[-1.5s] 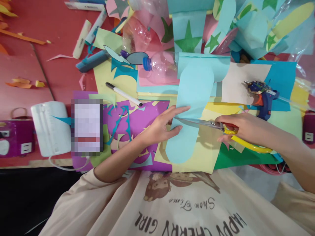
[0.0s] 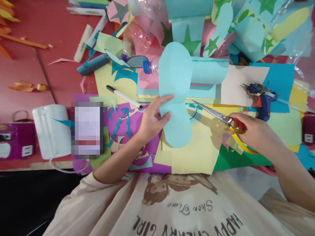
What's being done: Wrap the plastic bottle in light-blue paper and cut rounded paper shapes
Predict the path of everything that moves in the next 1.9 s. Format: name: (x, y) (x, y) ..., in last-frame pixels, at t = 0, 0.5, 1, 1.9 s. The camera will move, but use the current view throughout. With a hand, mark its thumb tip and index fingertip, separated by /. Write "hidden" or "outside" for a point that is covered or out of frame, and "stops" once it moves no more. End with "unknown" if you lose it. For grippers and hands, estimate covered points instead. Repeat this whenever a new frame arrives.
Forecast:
scissors with red and yellow handles: (228, 121) (235, 125) (236, 123) (238, 124)
light-blue rounded paper shape: (176, 96) (178, 114) (183, 132) (182, 131)
left hand: (171, 112)/(173, 98) (167, 111)/(173, 117) (180, 126)/(179, 128) (171, 107)/(176, 99)
right hand: (228, 127)/(228, 121) (241, 136)/(240, 124) (245, 127)/(245, 120) (193, 104)/(186, 100)

